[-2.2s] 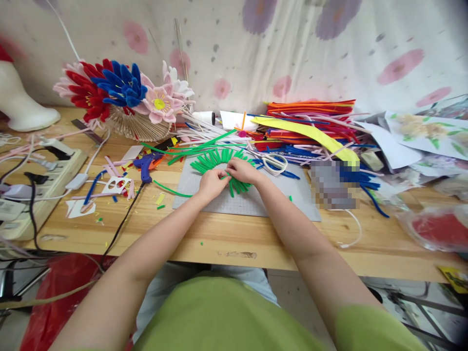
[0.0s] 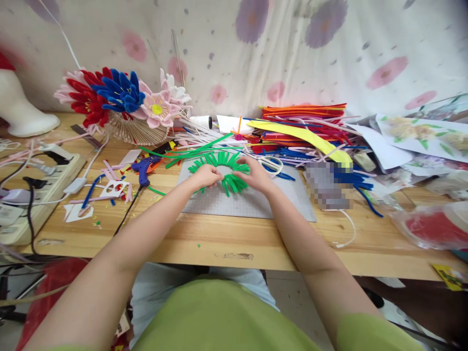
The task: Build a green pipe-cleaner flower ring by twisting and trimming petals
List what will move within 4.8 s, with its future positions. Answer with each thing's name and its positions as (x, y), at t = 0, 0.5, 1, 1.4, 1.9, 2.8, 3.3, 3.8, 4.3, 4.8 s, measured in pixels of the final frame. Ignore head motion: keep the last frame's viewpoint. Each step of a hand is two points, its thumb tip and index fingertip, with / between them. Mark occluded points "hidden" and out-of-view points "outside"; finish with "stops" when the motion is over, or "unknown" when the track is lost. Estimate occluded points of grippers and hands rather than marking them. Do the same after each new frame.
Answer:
white-handled scissors: (270, 166) (267, 166) (263, 168) (235, 182) (233, 180) (231, 179) (232, 180) (230, 179) (259, 171) (278, 171)
left hand: (224, 178)/(221, 181) (226, 179)/(219, 186) (221, 181)/(219, 186) (217, 181)/(218, 182) (218, 180)/(222, 177) (219, 178)/(222, 176) (221, 179)/(221, 177) (218, 178)/(220, 176) (222, 174)/(218, 178) (215, 179)/(210, 183)
right hand: (237, 172)/(237, 164) (270, 166)/(269, 163) (259, 172)/(263, 161) (239, 190)/(237, 174) (235, 187)/(238, 174) (233, 184)/(237, 176) (232, 187)/(237, 177) (234, 185)/(238, 177) (254, 168)/(259, 164) (273, 172)/(279, 169)

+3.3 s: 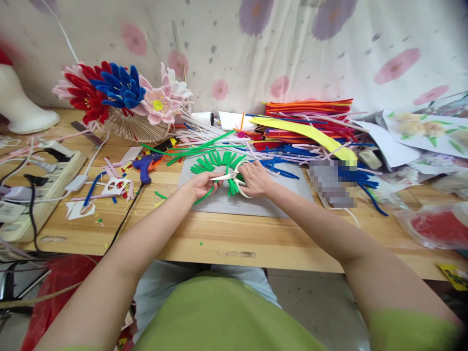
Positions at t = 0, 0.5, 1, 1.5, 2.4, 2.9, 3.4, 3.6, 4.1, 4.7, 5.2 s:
white-handled scissors: (234, 177) (232, 177) (261, 169) (281, 169) (285, 168) stops
left hand: (223, 176)/(223, 175) (220, 176)/(222, 174) (224, 171)/(220, 175) (217, 176)/(211, 181) (222, 179)/(219, 177) (229, 189)/(235, 178) (239, 174)/(244, 164) (243, 184)/(245, 170) (210, 166)/(219, 156) (209, 170)/(206, 163) (196, 173)/(201, 164)
right hand: (234, 185)/(239, 175) (236, 183)/(240, 175) (257, 165)/(261, 162) (276, 170)/(281, 167) (224, 177)/(224, 172) (234, 173)/(231, 163) (245, 162)/(239, 150) (251, 159)/(248, 144) (230, 168)/(235, 156) (223, 177)/(222, 158) (224, 146)/(222, 146)

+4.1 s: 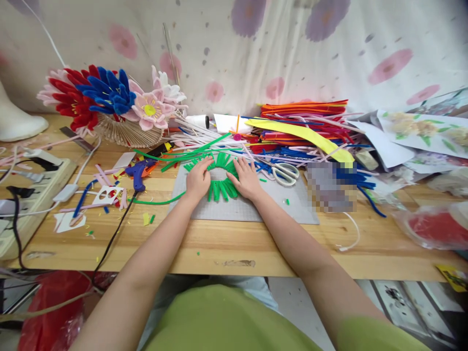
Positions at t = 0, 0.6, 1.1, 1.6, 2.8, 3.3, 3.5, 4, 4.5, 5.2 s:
long green pipe cleaner: hidden hidden (202, 149) (210, 140) (230, 130) (223, 173) (227, 168) (224, 171) (237, 169) (239, 172)
left hand: (206, 171)/(215, 161) (205, 175)/(202, 168) (191, 179)/(197, 170) (207, 186)/(210, 184) (215, 187)/(214, 187) (209, 167)/(208, 157) (201, 165)/(203, 175) (221, 172)/(221, 178) (211, 172)/(212, 176) (227, 181)/(225, 184)
right hand: (227, 173)/(232, 160) (219, 182)/(218, 163) (220, 150)/(219, 150) (228, 161)/(227, 161) (244, 162)/(238, 164) (239, 175)/(240, 180) (247, 165)/(246, 170) (224, 175)/(221, 173) (244, 178)/(248, 179) (240, 176)/(241, 176)

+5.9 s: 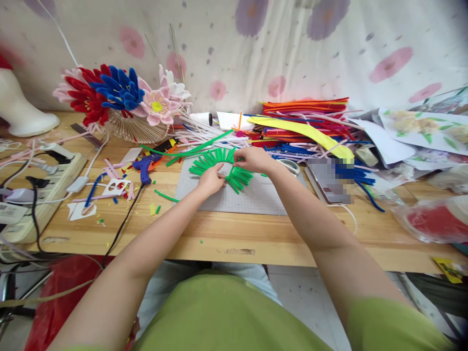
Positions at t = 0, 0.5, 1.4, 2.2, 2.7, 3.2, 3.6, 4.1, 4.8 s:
long green pipe cleaner: (241, 166) (248, 173) (261, 168) (260, 163) stops
left hand: (226, 181)/(224, 164) (222, 173)/(223, 172) (221, 179)/(226, 177) (225, 176)/(226, 178) (231, 178)/(225, 182) (228, 182)/(226, 184) (226, 181)/(224, 182) (227, 175)/(225, 185) (228, 179)/(228, 179)
right hand: (235, 164)/(236, 163) (227, 177)/(230, 176) (230, 175)/(229, 176) (228, 174)/(225, 174) (230, 176)/(226, 178) stops

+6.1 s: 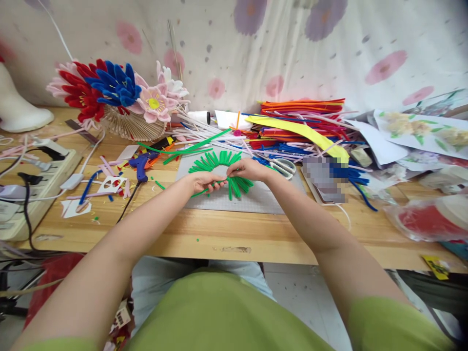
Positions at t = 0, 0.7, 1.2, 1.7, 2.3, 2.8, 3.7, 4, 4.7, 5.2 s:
long green pipe cleaner: (259, 163) (259, 164) (262, 169) (275, 178) (268, 178) (256, 163) (236, 145) (225, 147) (230, 153) (229, 158)
right hand: (230, 175)/(227, 178) (228, 175)/(225, 177) (229, 175)/(229, 176) (231, 188)/(232, 191) (229, 190)/(228, 188) (221, 185)/(219, 188) (219, 175)/(216, 175) (215, 174)/(212, 175) (215, 175)/(212, 173) (219, 163)/(221, 163)

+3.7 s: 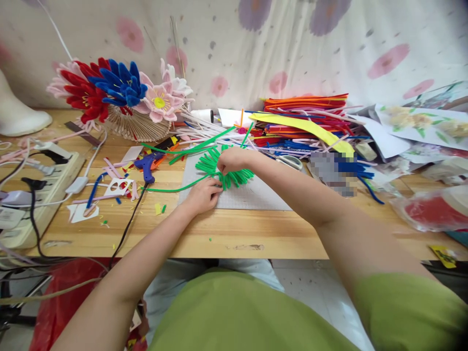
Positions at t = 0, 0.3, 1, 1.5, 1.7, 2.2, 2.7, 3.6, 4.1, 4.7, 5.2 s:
long green pipe cleaner: (244, 142) (231, 145) (236, 151) (236, 156) (237, 158) (237, 161) (240, 162) (242, 160) (240, 156) (232, 139) (229, 148)
left hand: (217, 194)/(225, 193) (215, 195)/(224, 192) (221, 197)/(225, 189) (223, 178)/(219, 181) (223, 176)/(220, 179) (217, 174)/(216, 171) (217, 176)/(217, 175) (230, 175)/(225, 174) unknown
right hand: (226, 173)/(223, 174) (222, 173)/(218, 174) (222, 174)/(219, 172) (227, 162)/(228, 161) (227, 163)/(229, 163) (227, 166)/(228, 166) (228, 167)/(229, 166) (226, 169)/(224, 169) (225, 168)/(221, 169) (223, 159)/(223, 156) (221, 161)/(226, 161)

